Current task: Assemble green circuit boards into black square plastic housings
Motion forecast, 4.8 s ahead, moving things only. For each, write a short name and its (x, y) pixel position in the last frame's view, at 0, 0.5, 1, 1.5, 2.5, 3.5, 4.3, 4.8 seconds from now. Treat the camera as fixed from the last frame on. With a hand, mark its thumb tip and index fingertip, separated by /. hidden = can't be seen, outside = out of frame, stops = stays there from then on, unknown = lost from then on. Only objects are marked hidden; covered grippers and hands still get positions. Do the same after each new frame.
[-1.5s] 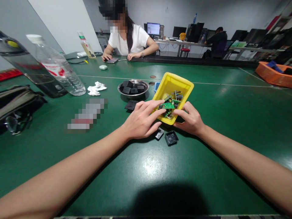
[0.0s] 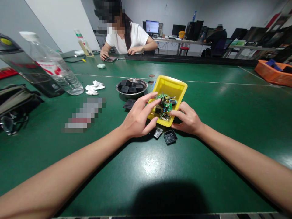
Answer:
yellow plastic bin of circuit boards: (167, 101) (165, 101) (166, 101) (166, 101) (203, 83) (205, 92) stops
small green circuit board: hidden hidden hidden (165, 106) (159, 110) (165, 120) (178, 117) (180, 115)
black square plastic cover: (158, 133) (158, 133) (158, 133) (158, 133) (158, 133) (158, 133) (155, 130) (152, 127)
left hand: (156, 119)/(163, 100) (161, 121)/(170, 112) (159, 119)/(163, 113) (160, 117)/(164, 107) (155, 112)/(154, 112) (162, 118)/(160, 119) (160, 134)/(164, 130) (159, 130)/(166, 123)
right hand: (169, 120)/(168, 117) (167, 121)/(165, 117) (167, 120)/(166, 116) (167, 120)/(166, 116) (193, 97)/(198, 92) (175, 122)/(174, 110) (181, 121)/(180, 121) (186, 119)/(183, 120)

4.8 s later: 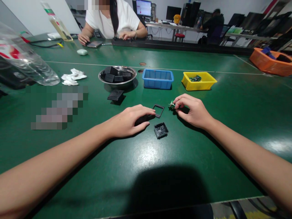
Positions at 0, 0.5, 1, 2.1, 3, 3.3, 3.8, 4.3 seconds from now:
small green circuit board: (172, 106) (172, 109) (177, 106) (178, 104) (178, 104) (175, 104) (171, 106) (165, 106)
black square plastic cover: (141, 120) (139, 118) (141, 118) (142, 113) (146, 109) (147, 107) stops
left hand: (149, 123)/(156, 115) (148, 125)/(150, 117) (148, 125)/(147, 114) (148, 121)/(145, 113) (147, 114)/(144, 108) (147, 112)/(146, 104) (150, 124)/(154, 121) (152, 126)/(153, 121)
right hand: (179, 111)/(175, 112) (180, 113)/(175, 114) (181, 108)/(178, 108) (169, 119)/(164, 118) (168, 125)/(159, 120) (172, 115)/(166, 111) (175, 111)/(170, 106) (172, 115)/(168, 111)

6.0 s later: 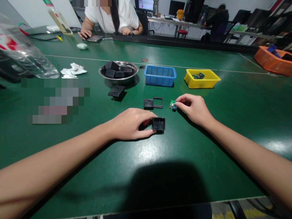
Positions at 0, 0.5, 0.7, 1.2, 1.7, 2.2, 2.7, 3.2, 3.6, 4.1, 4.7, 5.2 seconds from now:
right hand: (175, 104)/(175, 104) (179, 99)/(180, 103) (177, 106)/(177, 108) (173, 111)/(167, 108) (173, 103)/(173, 102) (172, 104)/(171, 101) (165, 130)/(162, 117) (163, 132)/(162, 120) (163, 133)/(162, 120) (163, 133)/(163, 120) (162, 136)/(157, 126) (162, 132)/(156, 130)

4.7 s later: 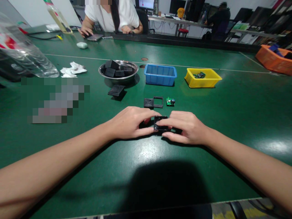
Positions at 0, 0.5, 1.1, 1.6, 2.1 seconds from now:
left hand: (157, 129)/(161, 119) (157, 130)/(158, 121) (156, 128)/(156, 122) (156, 129)/(160, 120) (157, 129)/(160, 121)
right hand: (163, 136)/(158, 126) (163, 132)/(157, 130) (164, 130)/(163, 121) (164, 133)/(163, 119) (164, 136)/(164, 122)

